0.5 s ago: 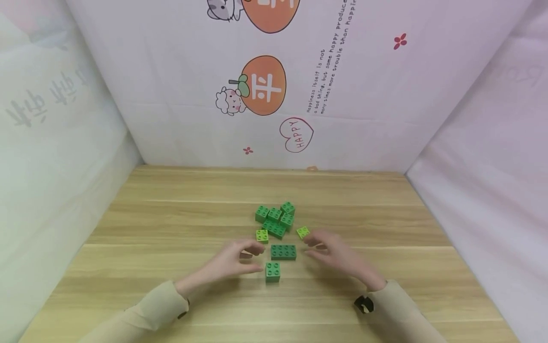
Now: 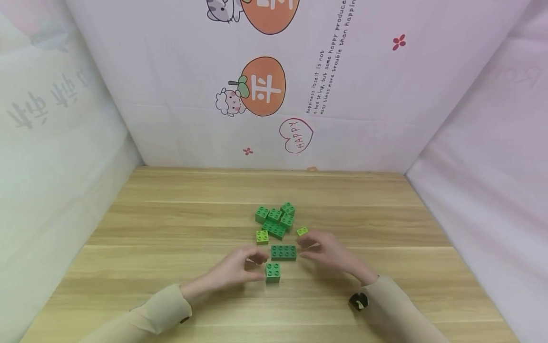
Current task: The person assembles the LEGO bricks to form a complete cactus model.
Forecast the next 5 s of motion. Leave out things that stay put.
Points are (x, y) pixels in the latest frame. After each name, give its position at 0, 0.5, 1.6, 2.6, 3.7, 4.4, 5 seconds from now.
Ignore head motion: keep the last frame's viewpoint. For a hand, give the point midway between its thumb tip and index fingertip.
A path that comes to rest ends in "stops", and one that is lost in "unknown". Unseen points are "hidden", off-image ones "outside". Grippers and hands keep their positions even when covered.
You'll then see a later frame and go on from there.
right hand: (307, 250) (300, 251) (296, 252) (305, 245) (298, 248) (296, 253) (295, 255)

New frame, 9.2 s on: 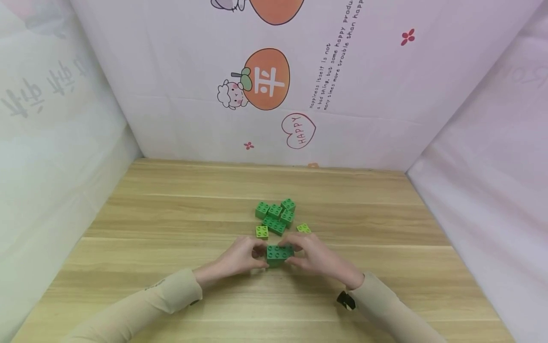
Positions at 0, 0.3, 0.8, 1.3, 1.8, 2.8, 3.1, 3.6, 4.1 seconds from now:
left hand: (277, 260) (277, 259) (278, 260) (277, 259) (276, 256) (269, 231) stops

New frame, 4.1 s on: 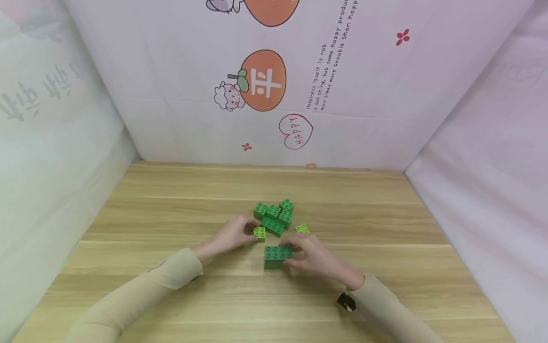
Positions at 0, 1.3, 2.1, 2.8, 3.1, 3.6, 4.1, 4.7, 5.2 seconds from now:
lime green square brick: (259, 233) (269, 241) (272, 248) stops
left hand: (267, 233) (276, 242) (279, 249) stops

